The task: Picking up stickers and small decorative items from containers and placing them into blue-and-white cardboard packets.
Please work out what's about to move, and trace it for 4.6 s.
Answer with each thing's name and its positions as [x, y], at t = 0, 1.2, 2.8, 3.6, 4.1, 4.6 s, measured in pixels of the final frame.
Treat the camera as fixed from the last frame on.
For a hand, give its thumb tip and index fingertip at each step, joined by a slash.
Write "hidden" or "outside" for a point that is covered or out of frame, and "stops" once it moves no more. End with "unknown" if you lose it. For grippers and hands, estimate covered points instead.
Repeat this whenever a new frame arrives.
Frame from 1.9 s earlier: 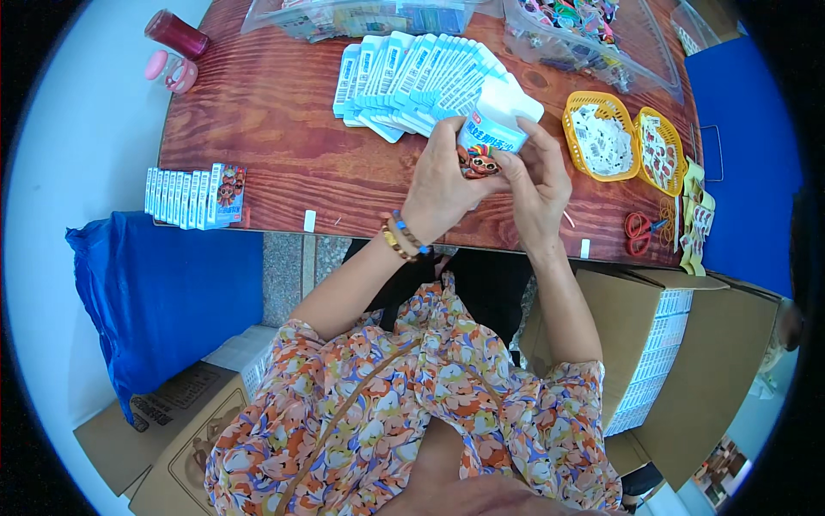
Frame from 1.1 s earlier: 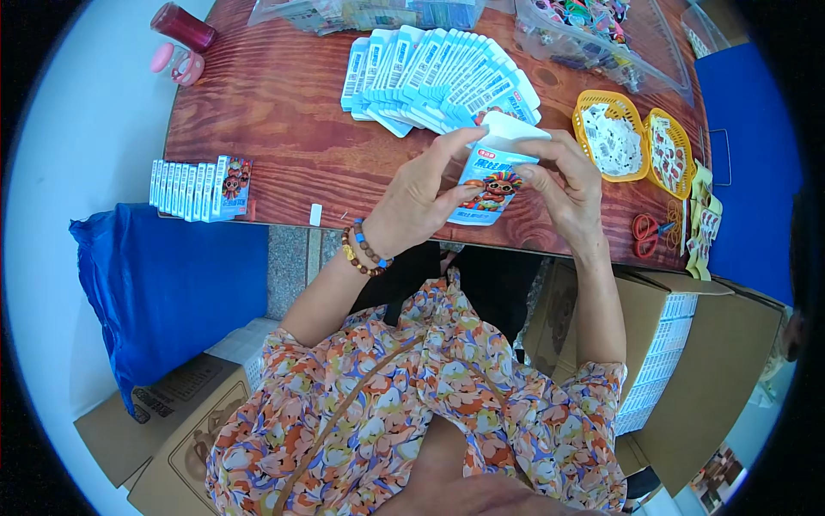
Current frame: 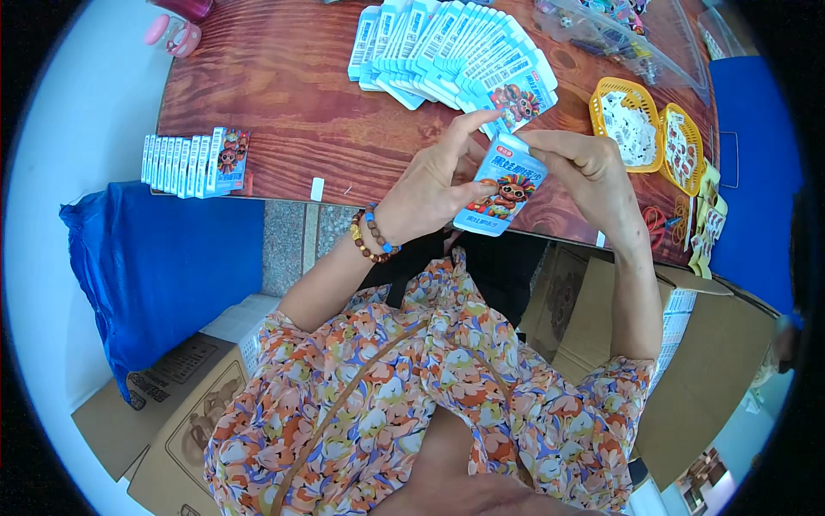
blue-and-white cartoon packet: [500, 188] [500, 180] [412, 30] [513, 55] [562, 90] [551, 117]
pale blue-white card: hidden hidden outside [544, 45] [576, 89] [565, 119]
left hand: [491, 193]/[492, 121] [489, 178]/[496, 123] [438, 62]/[381, 18] [526, 92]/[495, 15] [560, 129]/[549, 44] [544, 157]/[546, 69]
right hand: [541, 159]/[524, 139] [529, 158]/[521, 133] outside [575, 67]/[574, 63] [660, 36]/[659, 32] [650, 42]/[650, 46]

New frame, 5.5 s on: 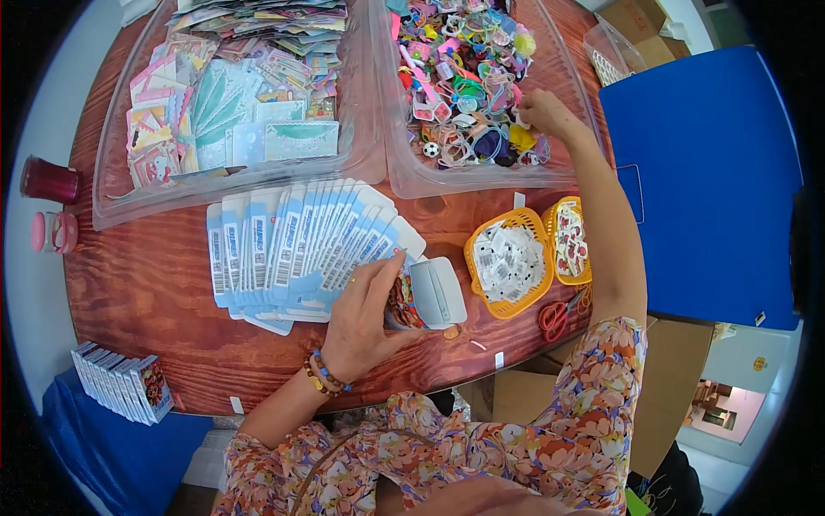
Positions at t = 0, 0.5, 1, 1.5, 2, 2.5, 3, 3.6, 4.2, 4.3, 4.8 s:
blue-and-white cartoon packet: [418, 297] [414, 275] [409, 308] [412, 321] [426, 334] [436, 335] [450, 329] [457, 310] [472, 308] [460, 311] [441, 313]
pale blue-white card: [431, 294] [426, 267] hidden hidden hidden hidden hidden hidden hidden hidden hidden
white and pink trinket: [522, 114] [522, 202] [434, 282] [430, 314] hidden hidden hidden hidden hidden hidden hidden
small white sachet: hidden hidden hidden hidden hidden [516, 220] [521, 238] [513, 231] hidden hidden hidden
left hand: [421, 332]/[401, 251] [423, 309]/[385, 238] [426, 339]/[381, 278] [427, 347]/[385, 295] [436, 358]/[405, 309] [440, 361]/[422, 310] [448, 357]/[439, 304] [457, 341]/[442, 287] [471, 338]/[461, 283] [467, 339]/[454, 289] [450, 342]/[421, 284]
right hand: [521, 117]/[523, 118] [523, 200]/[507, 201] [443, 281]/[445, 265] [441, 317]/[445, 310] [500, 249]/[505, 234] [518, 242]/[513, 226] [529, 240]/[523, 238] [524, 229]/[523, 237] [493, 312]/[492, 303] [493, 320]/[485, 304] [568, 234]/[574, 229]

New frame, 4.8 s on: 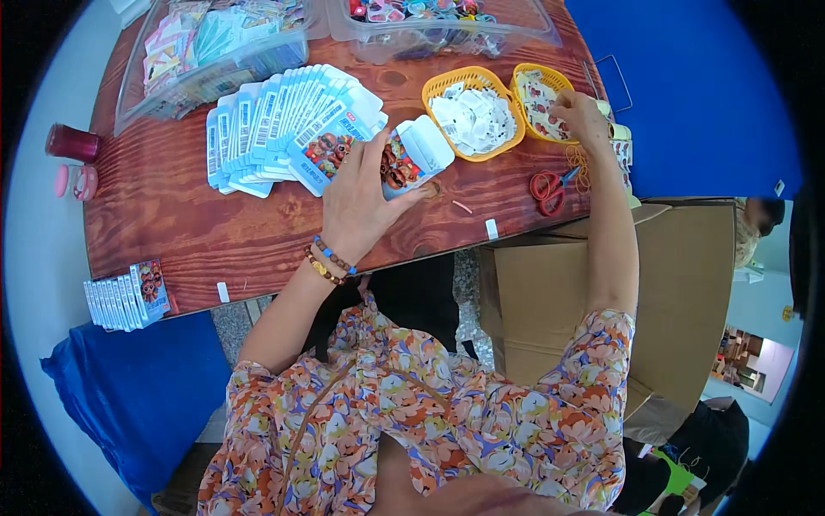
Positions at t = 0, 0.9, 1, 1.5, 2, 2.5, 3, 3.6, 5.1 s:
blue-and-white cartoon packet: [409, 159] [362, 154] [356, 157] [360, 173] [356, 170] [359, 217] [354, 239] [349, 249] [284, 257]
left hand: [426, 194]/[383, 129] [408, 177]/[348, 134] [404, 176]/[344, 134] [405, 184]/[340, 127] [400, 188]/[334, 130] [360, 217]/[353, 177] [361, 221]/[352, 197] [358, 232]/[337, 193] [301, 240]/[282, 200]
right hand: [551, 115]/[558, 112] [414, 169]/[414, 142] [399, 178]/[405, 143] [395, 183]/[391, 146] [394, 177]/[396, 146] [400, 194]/[388, 178] [394, 202]/[381, 183] [395, 209]/[377, 197] [342, 235]/[319, 180]

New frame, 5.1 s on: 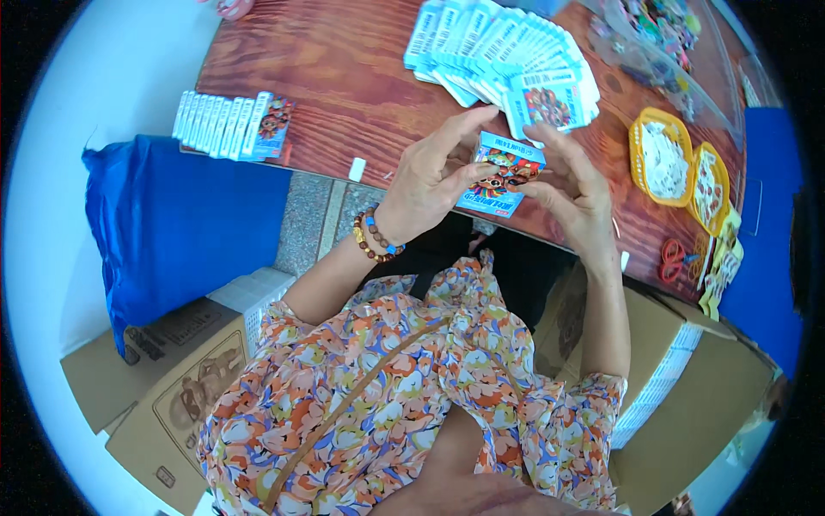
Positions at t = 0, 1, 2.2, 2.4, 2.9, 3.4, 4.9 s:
blue-and-white cartoon packet: [500, 174] [289, 113] [285, 121] stops
blue-and-white cartoon packet: [549, 104] [550, 112] [535, 151] [539, 147] [538, 148] [533, 167] [532, 200]
left hand: [493, 168]/[497, 121] [295, 113]/[269, 80] [520, 184]/[531, 102] [519, 189]/[525, 113] [543, 160]/[530, 123] [517, 171]/[533, 124] [524, 197]/[541, 145]
right hand: [528, 188]/[536, 127] [532, 147]/[554, 97] [563, 147]/[563, 133] [563, 138]/[563, 126] [567, 155]/[582, 124] [568, 162]/[564, 142] [566, 195]/[563, 159]

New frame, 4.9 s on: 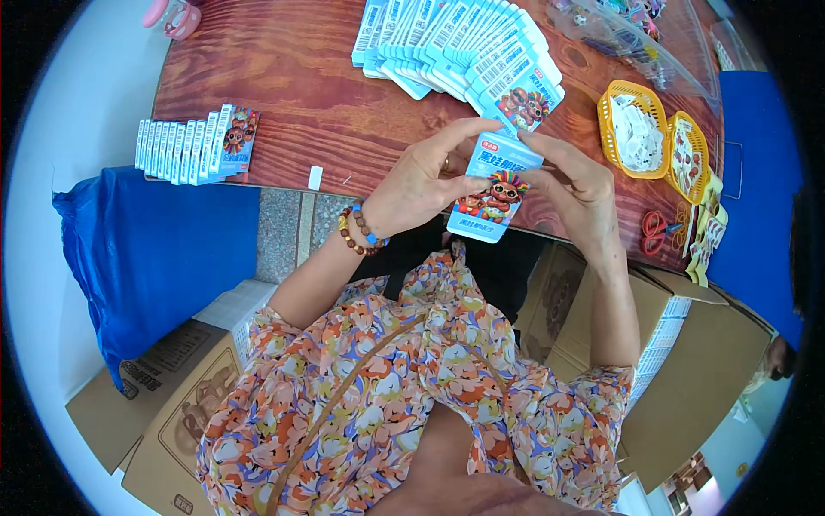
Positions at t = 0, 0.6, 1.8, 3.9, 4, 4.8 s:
blue-and-white cartoon packet: [494, 188] [544, 125] [428, 24] [541, 84] [542, 85] [546, 75]
green-and-white card: hidden hidden outside [548, 84] [550, 85] [554, 72]
green plastic trinket: hidden hidden hidden [620, 8] [622, 4] [649, 4]
left hand: [486, 185]/[499, 128] [485, 141]/[447, 53] [451, 61]/[397, 6] [543, 126]/[525, 44] [542, 126]/[525, 44] [551, 114]/[527, 37]
right hand: [531, 177]/[523, 140] [568, 107]/[554, 96] outside [624, 9]/[628, 12] outside/[634, 6] [664, 2]/outside

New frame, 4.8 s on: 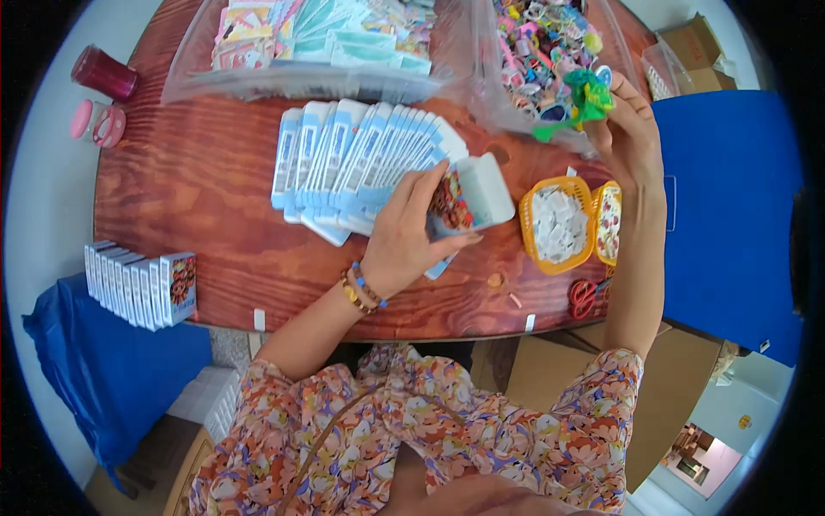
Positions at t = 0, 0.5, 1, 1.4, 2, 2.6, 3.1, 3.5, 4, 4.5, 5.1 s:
blue-and-white cartoon packet: [464, 200] [475, 237] [469, 252] [480, 277] [480, 277] [505, 253] [508, 255] [483, 256] [486, 270] [484, 276] [484, 263]
green plastic trinket: [583, 99] [498, 243] [482, 256] [483, 284] hidden hidden hidden [489, 262] [491, 276] hidden hidden
small white sachet: hidden hidden hidden hidden [563, 196] [560, 234] [556, 251] hidden hidden hidden hidden
small red-and-white sticker: hidden hidden hidden hidden hidden hidden hidden hidden hidden [596, 194] [524, 256]
left hand: [469, 238]/[446, 161] [459, 265]/[457, 200] [461, 282]/[452, 220] [469, 303]/[471, 246] [469, 308]/[473, 243] [485, 282]/[493, 224] [491, 284]/[495, 225] [487, 290]/[474, 226] [484, 303]/[481, 237] [481, 309]/[480, 244] [476, 293]/[471, 234]
right hand: [602, 94]/[591, 82] [518, 234]/[515, 228] [521, 256]/[507, 237] [568, 217]/[562, 203] [570, 197]/[566, 196] [572, 239]/[567, 235] [566, 257]/[554, 247] [618, 219]/[618, 215] [607, 212]/[609, 215] [592, 196]/[598, 200] [542, 261]/[542, 247]

